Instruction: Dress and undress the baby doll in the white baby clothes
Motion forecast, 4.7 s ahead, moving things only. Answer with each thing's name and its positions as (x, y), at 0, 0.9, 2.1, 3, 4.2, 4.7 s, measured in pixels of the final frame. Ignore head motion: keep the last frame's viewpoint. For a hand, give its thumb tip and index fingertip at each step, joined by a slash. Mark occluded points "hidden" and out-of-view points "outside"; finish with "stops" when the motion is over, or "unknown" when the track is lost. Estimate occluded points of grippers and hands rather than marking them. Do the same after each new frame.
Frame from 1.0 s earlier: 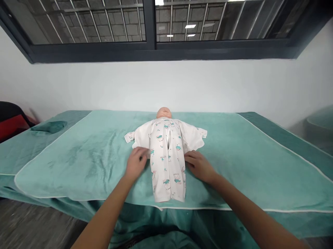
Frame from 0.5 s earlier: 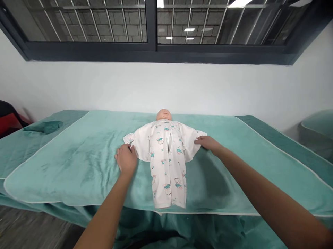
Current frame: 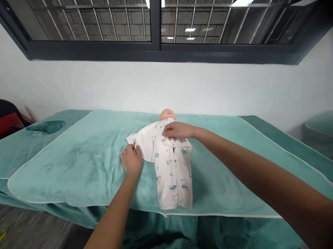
left hand: (137, 147)/(136, 149) (143, 137)/(145, 136) (165, 115)/(166, 116) (167, 117)/(168, 118) (165, 118)/(166, 117) (166, 119)/(166, 117)
right hand: (163, 136)/(166, 138) (157, 126)/(157, 125) (168, 121)/(172, 125) (169, 118)/(169, 118) stops

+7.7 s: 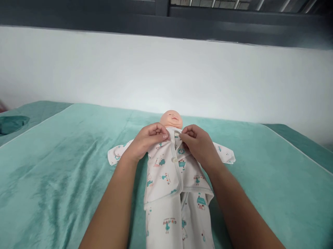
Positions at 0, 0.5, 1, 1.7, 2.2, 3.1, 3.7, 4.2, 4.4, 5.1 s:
left hand: (170, 137)/(167, 138) (175, 145)/(172, 145) (173, 139)/(169, 140) (175, 139)/(172, 139) (178, 140)/(174, 139) (174, 144)/(173, 142) (174, 166)/(177, 165) (175, 164)/(172, 163) (175, 164)/(172, 161) (177, 165)/(173, 160)
right hand: (180, 137)/(182, 137) (175, 137)/(178, 139) (179, 140)/(182, 146) (177, 139)/(180, 144) (173, 145)/(177, 144) (175, 143)/(192, 158) (191, 153)/(190, 164) (191, 155)/(192, 165) (186, 158)/(192, 172) (174, 172)/(181, 177)

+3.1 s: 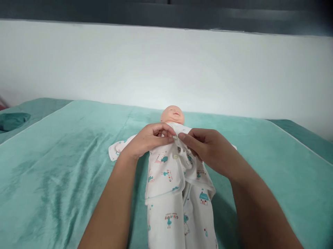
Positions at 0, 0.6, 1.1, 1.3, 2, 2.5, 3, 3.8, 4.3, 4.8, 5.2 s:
left hand: (176, 139)/(175, 137) (176, 161)/(178, 160) (177, 159)/(173, 157) (177, 159)/(174, 156) (179, 160)/(175, 154) (179, 161)/(174, 154) (182, 159)/(177, 154) (184, 158)/(179, 153) (180, 159)/(179, 154) (175, 161)/(179, 155) (171, 147)/(174, 145)
right hand: (177, 138)/(194, 153) (194, 148)/(192, 159) (193, 150)/(195, 160) (188, 153)/(195, 167) (176, 167)/(183, 172) (180, 166)/(186, 170) (181, 162)/(182, 169) (176, 167)/(176, 165) (177, 163)/(179, 164) (180, 163)/(181, 164) (185, 169)/(191, 173)

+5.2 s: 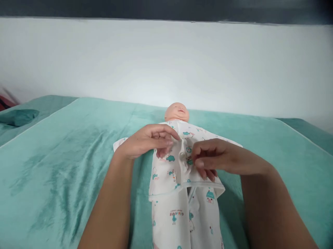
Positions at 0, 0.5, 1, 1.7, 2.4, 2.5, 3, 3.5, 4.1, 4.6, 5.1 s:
white printed baby shirt: (181, 155) (183, 152) (194, 155) (189, 162) (181, 155) (181, 157) (181, 156) (188, 165) (188, 165) (188, 165) (187, 147)
white printed baby pants: (186, 219) (186, 219) (186, 219) (186, 219) (186, 219) (186, 219) (186, 219) (186, 219) (189, 241) outside (187, 221)
baby doll: (183, 172) (183, 172) (183, 172) (183, 172) (183, 172) (183, 172) (183, 172) (183, 172) (183, 172) (183, 172) (181, 158)
left hand: (176, 143)/(180, 141) (168, 119)/(170, 117) (181, 123)/(183, 134) (171, 129)/(176, 124) (121, 155)/(119, 144) (118, 157)/(120, 146) (111, 153)/(114, 145) outside outside (152, 238)/(144, 205) (175, 178)/(169, 155)
right hand: (191, 166)/(197, 169) (198, 191)/(192, 184) (203, 206)/(203, 212) (216, 161)/(211, 163) (234, 152)/(240, 149) (234, 152)/(238, 150) (241, 148)/(243, 143) (225, 241)/(216, 217) outside (251, 219)/(241, 198) (221, 159)/(205, 143)

